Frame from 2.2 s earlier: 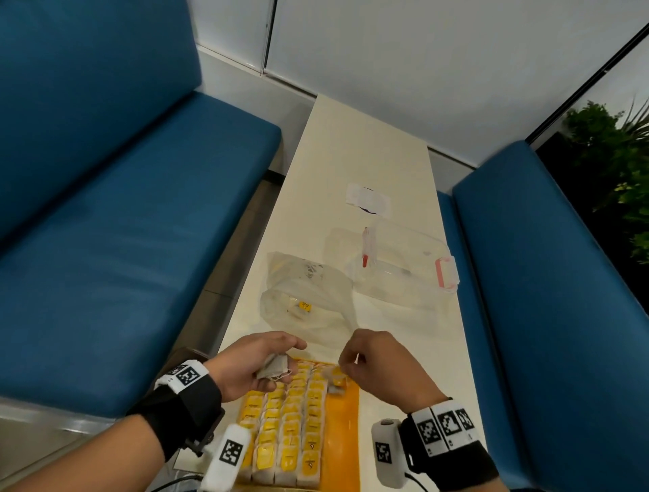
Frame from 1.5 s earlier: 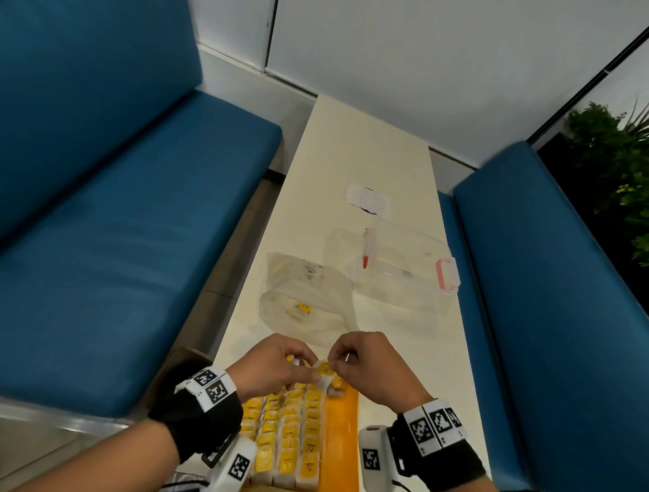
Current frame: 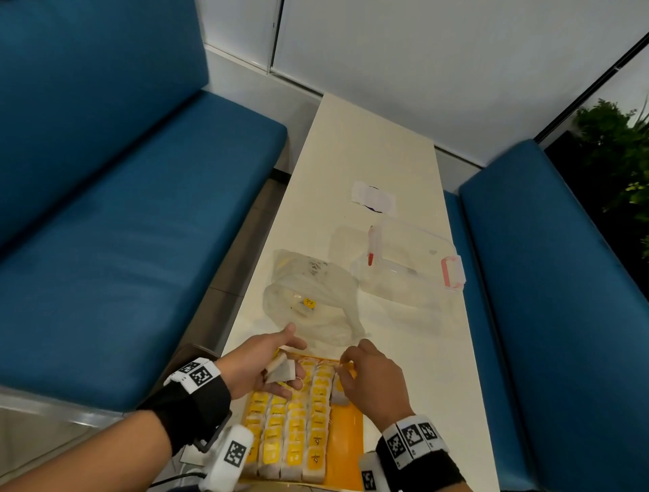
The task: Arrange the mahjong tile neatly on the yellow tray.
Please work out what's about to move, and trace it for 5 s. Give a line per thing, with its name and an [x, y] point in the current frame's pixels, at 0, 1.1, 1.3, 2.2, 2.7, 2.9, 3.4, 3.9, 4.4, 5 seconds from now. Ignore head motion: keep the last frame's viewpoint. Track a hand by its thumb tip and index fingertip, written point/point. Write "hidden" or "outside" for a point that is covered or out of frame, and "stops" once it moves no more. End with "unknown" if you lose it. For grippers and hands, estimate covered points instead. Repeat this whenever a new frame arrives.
yellow and white tile: hidden [299, 368] [297, 369] [317, 356] [323, 360] [327, 365] [341, 424] [338, 401] stops
yellow and white tile: [281, 369] hidden hidden [277, 358] [296, 354] [294, 357] [288, 360] [287, 361] [291, 369] [294, 367]
left hand: [296, 325]/[306, 349] [293, 364]/[315, 351] [287, 363]/[312, 349] [280, 347]/[302, 338] [324, 372]/[324, 363] [319, 376]/[322, 356] [305, 370]/[308, 350] [278, 371]/[306, 350] [294, 375]/[316, 343] [313, 383]/[323, 341]
right hand: [338, 363]/[340, 360] [306, 375]/[296, 352] [303, 376]/[290, 354] [330, 353]/[326, 353] [335, 359]/[335, 358] [340, 362]/[338, 363] [352, 405]/[348, 409] [352, 380]/[349, 388] [333, 364]/[331, 358] [341, 361]/[339, 361]

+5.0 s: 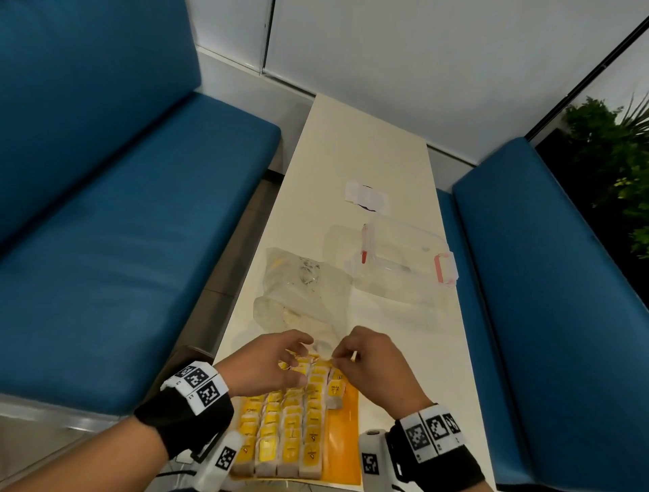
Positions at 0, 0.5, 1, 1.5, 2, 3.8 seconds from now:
clear plastic zip bag: [302, 295] [302, 295] [302, 295] [302, 295] [302, 295] [241, 266]
yellow and white tile: [288, 364] [317, 378] [335, 429] [333, 404] [335, 405] hidden
left hand: [307, 380]/[316, 339] [317, 385]/[319, 372] [259, 351]/[263, 335] [258, 354]/[266, 342] [272, 315]/[257, 290] unknown
right hand: [335, 357]/[332, 358] [330, 370]/[328, 371] [350, 408]/[344, 413] [349, 384]/[346, 396] [332, 346]/[361, 329] [255, 272]/[248, 254]

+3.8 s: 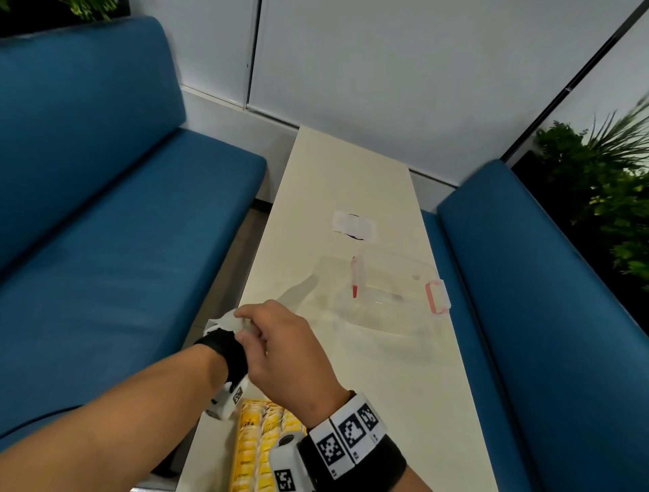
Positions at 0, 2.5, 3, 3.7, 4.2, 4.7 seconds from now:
clear plastic zip bag: [225, 324] [244, 321] [266, 307] [298, 287] [312, 294] [300, 312]
handful of yellow and white tiles: hidden hidden hidden [287, 325] [262, 350] [268, 383]
right hand: [240, 328]/[232, 308] [320, 335]/[321, 332] [290, 336]/[305, 302] [325, 307]/[328, 310] [344, 286]/[342, 287] [329, 320]/[324, 315]

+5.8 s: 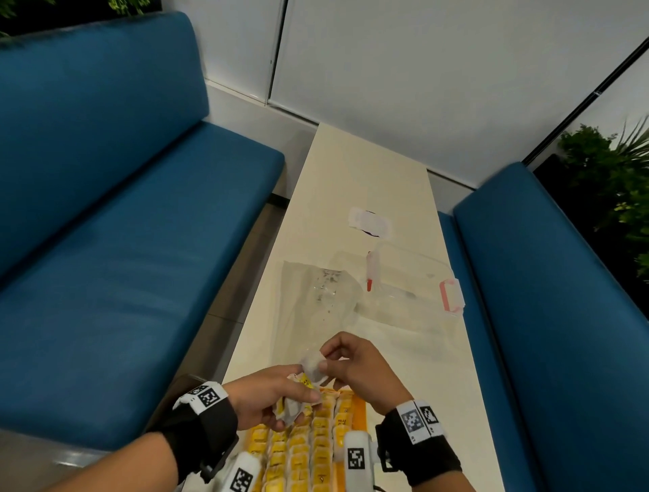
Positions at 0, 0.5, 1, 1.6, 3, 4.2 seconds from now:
handful of yellow and white tiles: [295, 399] [290, 388] [294, 389] [284, 385] [293, 398] [301, 413]
yellow and white tile: [314, 366] [322, 374] [323, 379] [332, 370] [344, 467] [343, 453]
left hand: [322, 396]/[325, 383] [313, 370]/[321, 366] [315, 377]/[321, 377] [302, 371]/[312, 364] [313, 407]/[315, 382] [317, 375]/[332, 392]
right hand: [322, 365]/[326, 358] [332, 378]/[328, 377] [329, 376]/[326, 375] [348, 370]/[344, 370] [355, 443]/[344, 448] [345, 395]/[341, 384]

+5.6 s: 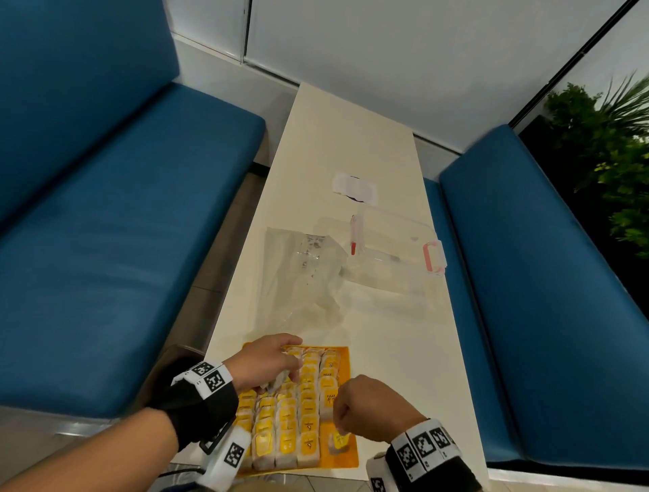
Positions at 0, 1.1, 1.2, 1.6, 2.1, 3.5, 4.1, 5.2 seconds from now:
handful of yellow and white tiles: [283, 373] [280, 372] [282, 367] [284, 356] stops
yellow and white tile: [339, 440] [325, 416] [324, 414] [327, 413] [330, 413] hidden hidden hidden
yellow and white tile: hidden hidden hidden hidden [304, 351] [337, 447] hidden [326, 437]
left hand: [300, 364]/[304, 342] [299, 340]/[305, 346] [296, 329]/[306, 347] [295, 316]/[308, 348] [301, 331]/[309, 338] [300, 351]/[304, 341] stops
right hand: [346, 420]/[340, 426] [328, 412]/[329, 424] [333, 396]/[333, 410] [278, 371]/[282, 355] [319, 347]/[315, 345] [345, 423]/[339, 430] [332, 393]/[327, 387] [335, 426]/[333, 413]

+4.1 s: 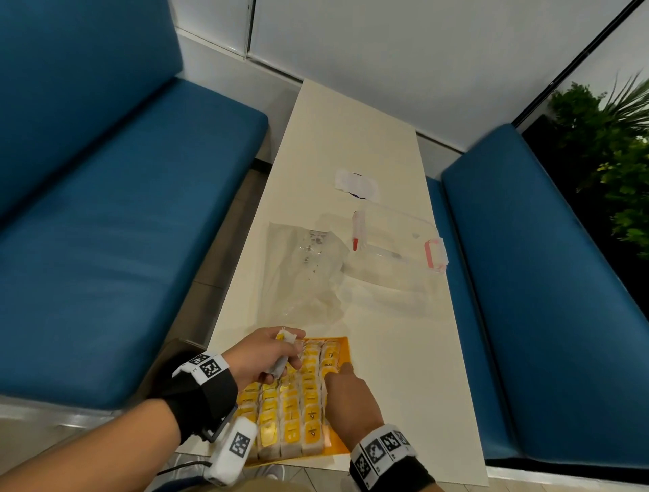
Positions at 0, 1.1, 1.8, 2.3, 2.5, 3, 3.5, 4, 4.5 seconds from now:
handful of yellow and white tiles: [283, 351] [281, 352] [282, 352] [282, 353] [282, 354] [278, 359] [283, 371] [288, 344] [289, 346]
left hand: [302, 343]/[306, 334] [300, 344]/[305, 333] [300, 345]/[304, 334] [300, 346]/[305, 335] [300, 348]/[305, 337] [296, 318]/[308, 338] [296, 307]/[318, 358] [307, 352]/[302, 361] [304, 351]/[307, 359]
right hand: [332, 386]/[328, 380] [335, 419]/[333, 406] [342, 415]/[334, 412] [338, 438]/[331, 409] [331, 438]/[336, 418] [322, 416]/[327, 406] [300, 355]/[291, 346] [319, 340]/[315, 340] [299, 352]/[301, 332]

